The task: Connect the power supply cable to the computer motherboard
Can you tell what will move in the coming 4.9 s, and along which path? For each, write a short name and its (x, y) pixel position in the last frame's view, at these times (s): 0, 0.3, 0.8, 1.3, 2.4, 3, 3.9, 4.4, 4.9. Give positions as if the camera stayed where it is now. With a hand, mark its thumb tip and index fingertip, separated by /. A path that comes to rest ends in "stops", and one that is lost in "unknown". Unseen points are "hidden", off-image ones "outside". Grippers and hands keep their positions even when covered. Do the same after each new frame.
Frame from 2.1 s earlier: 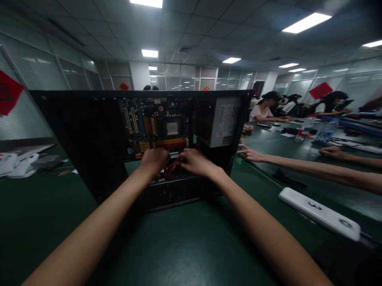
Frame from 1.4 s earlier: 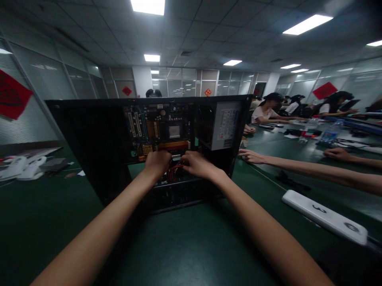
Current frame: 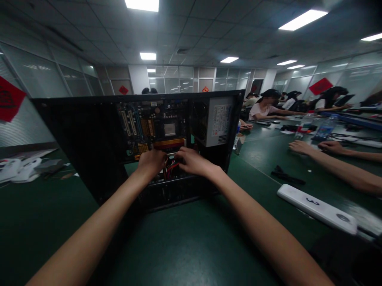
right hand: (179, 164)/(174, 160) (178, 165)/(173, 161) (178, 165)/(172, 162) (173, 160)/(173, 159) (174, 158)/(173, 158) (175, 157)/(172, 156) (179, 158)/(175, 157) stops

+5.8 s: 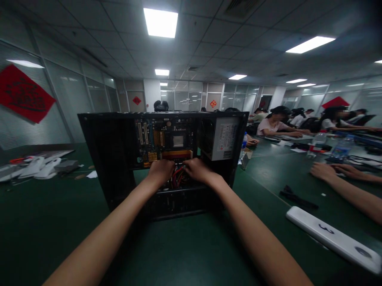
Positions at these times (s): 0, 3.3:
multicolored power supply cable bundle: (178, 175) (156, 183)
open black computer case: (167, 163) (110, 175)
left hand: (174, 165)/(173, 168) (144, 178)/(132, 178)
right hand: (185, 167)/(182, 166) (189, 159)/(178, 157)

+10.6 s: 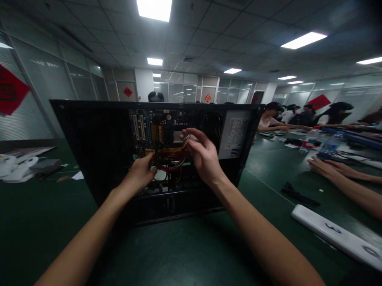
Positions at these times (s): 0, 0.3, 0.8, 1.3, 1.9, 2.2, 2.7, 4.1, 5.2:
multicolored power supply cable bundle: (175, 159) (179, 162) (184, 164) (221, 162) (215, 169) (211, 170) (208, 167) (189, 168) (179, 173)
left hand: (156, 167)/(161, 158) (170, 177)/(175, 172) (164, 174)/(173, 154) (158, 173)/(165, 172) (203, 196)/(206, 169) (195, 184)/(203, 181) (194, 183)/(199, 188) (166, 155)/(168, 150) (173, 165)/(174, 165)
right hand: (189, 140)/(187, 131) (196, 134)/(193, 126) (200, 132)/(196, 126) (212, 128)/(210, 125) (194, 140)/(193, 136) (186, 143)/(186, 141) (175, 151)/(175, 153) (185, 147)/(180, 140) (184, 169)/(183, 167)

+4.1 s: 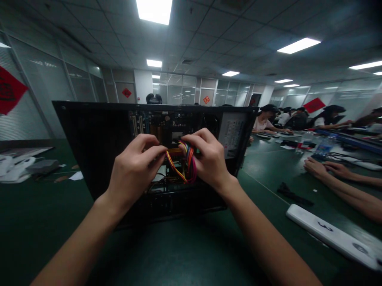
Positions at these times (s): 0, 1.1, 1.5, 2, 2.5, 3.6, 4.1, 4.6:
multicolored power supply cable bundle: (187, 168) (178, 173) (177, 175) stops
left hand: (164, 155)/(167, 151) (172, 166)/(172, 165) (170, 166)/(171, 168) (170, 165)/(169, 166) (170, 164)/(169, 166) (170, 166)/(167, 167) (169, 167)/(169, 165) (172, 165)/(170, 166)
right hand: (183, 148)/(178, 141) (182, 169)/(182, 167) (182, 169)/(182, 168) (182, 169)/(181, 169) (182, 169)/(179, 169) (181, 165)/(179, 166) stops

